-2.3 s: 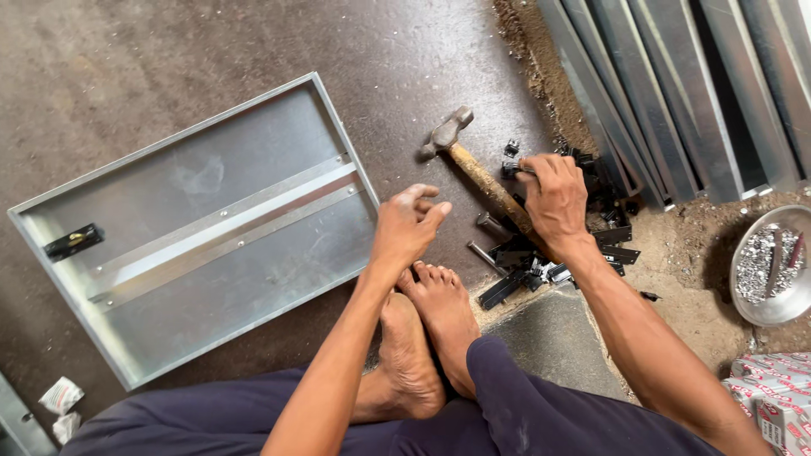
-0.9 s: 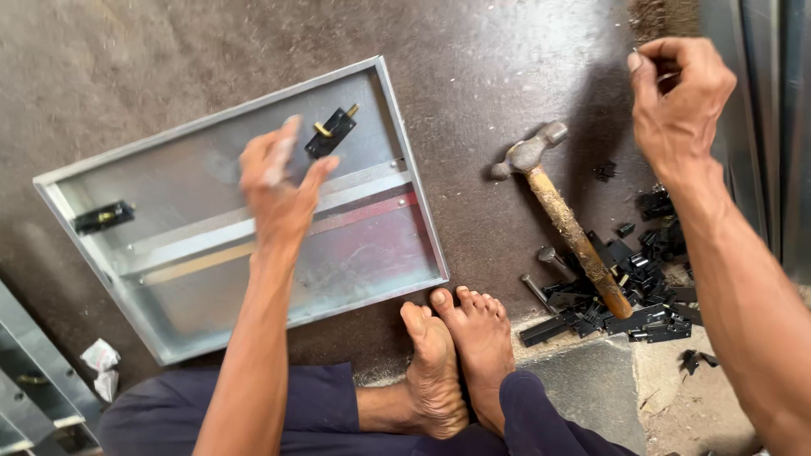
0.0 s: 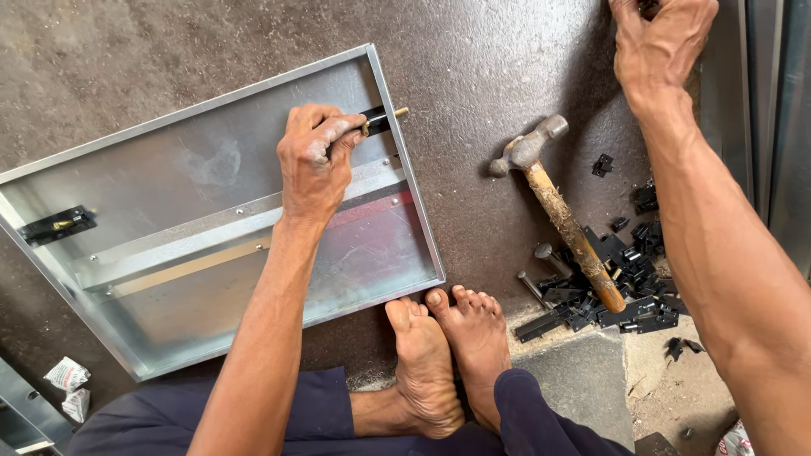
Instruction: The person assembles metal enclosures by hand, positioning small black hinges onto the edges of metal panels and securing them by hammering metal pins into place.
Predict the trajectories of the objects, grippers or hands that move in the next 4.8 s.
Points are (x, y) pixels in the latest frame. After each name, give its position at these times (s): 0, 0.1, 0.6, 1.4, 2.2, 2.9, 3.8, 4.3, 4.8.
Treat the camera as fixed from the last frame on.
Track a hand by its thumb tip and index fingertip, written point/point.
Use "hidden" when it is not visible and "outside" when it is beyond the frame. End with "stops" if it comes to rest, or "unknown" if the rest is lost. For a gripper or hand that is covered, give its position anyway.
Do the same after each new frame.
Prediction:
shallow rectangular metal panel: (234, 215) (234, 215) (234, 215) (239, 216) (235, 235) stops
wooden-handled ball-peen hammer: (561, 218) (561, 218) (561, 218) (561, 218) (483, 164) (546, 168) (592, 202) (549, 230) (645, 167)
black hinge with brass pin: (371, 122) (367, 127) (371, 128) (380, 123) (374, 124) (382, 143) stops
thin steel punch: (532, 289) (532, 289) (532, 289) (532, 289) (532, 289) (532, 289) (500, 268) (370, 59) (392, 84)
left hand: (364, 133)/(362, 118) (364, 137)/(359, 118) (364, 142)/(357, 125) (376, 134)/(367, 118) (383, 122)/(370, 120) (386, 127)/(364, 111) (502, 264)/(509, 258) (374, 54)/(373, 35) (399, 91)/(396, 65)
right hand: outside/(631, 19) outside/(632, 6) (422, 100)/(410, 72) (427, 154)/(441, 140) (495, 237)/(510, 246) (542, 230)/(550, 255) (594, 266)/(595, 299) (557, 293)/(565, 318) (623, 277)/(592, 279)

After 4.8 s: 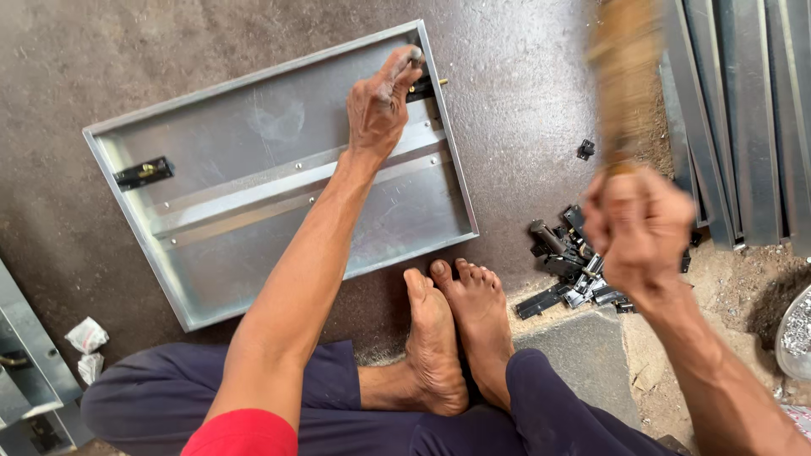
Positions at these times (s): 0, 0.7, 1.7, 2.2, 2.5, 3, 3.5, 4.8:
wooden-handled ball-peen hammer: (623, 108) (545, 138) (588, 180) (582, 193) (568, 187) (599, 115) (645, 74) (577, 262)
thin steel punch: (417, 60) (406, 64) (558, 148) stops
thick dark flat-headed punch: (546, 237) (546, 237) (479, 127) (445, 71) (402, 25) (430, 59) (432, 56) (577, 235)
left hand: (420, 72)/(417, 51) (427, 67)/(427, 56) (532, 272)/(549, 248) (432, 92)/(438, 73) (419, 46)/(418, 16) (420, 66)/(427, 37) (420, 61)/(422, 28) (380, 265)/(365, 258)
right hand: (615, 189)/(590, 209) (573, 189)/(570, 220) (600, 225)/(603, 253) (596, 237)/(596, 270) (583, 233)/(585, 268) (608, 188)/(591, 216) (615, 159)/(595, 188) (645, 117)/(647, 124)

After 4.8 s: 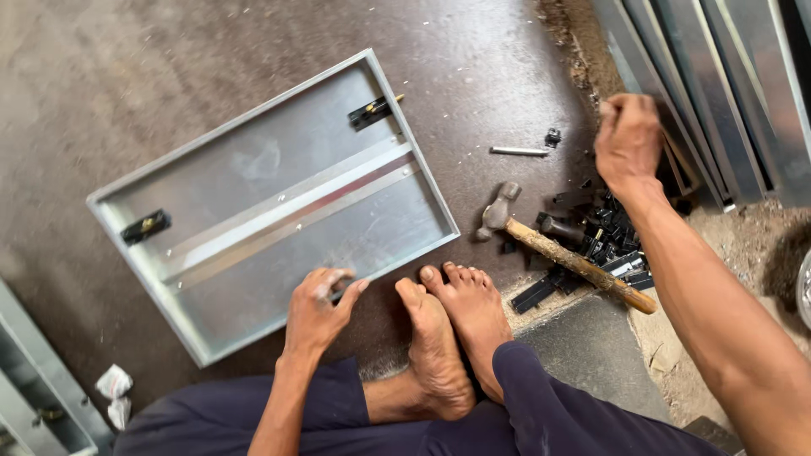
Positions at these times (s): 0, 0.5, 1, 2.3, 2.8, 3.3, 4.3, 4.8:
shallow rectangular metal panel: (276, 209) (278, 216) (248, 211) (319, 210) hidden hidden (321, 204) (317, 197)
wooden-handled ball-peen hammer: (564, 256) (564, 256) (564, 256) (470, 173) (481, 161) (458, 158) (453, 149) (486, 151)
black hinge with brass pin: (370, 113) (370, 113) (370, 113) (410, 104) hidden hidden (404, 102) (396, 89)
left hand: (365, 283)/(351, 277) (370, 288)/(356, 290) (287, 266)/(279, 273) (374, 109)/(329, 74) unknown
right hand: (609, 105)/(613, 112) (599, 113)/(603, 109) (439, 160)/(429, 143) (491, 221)/(502, 229) (481, 201)/(497, 229) (473, 197)/(491, 221) (476, 192)/(487, 220) (500, 217)/(502, 240)

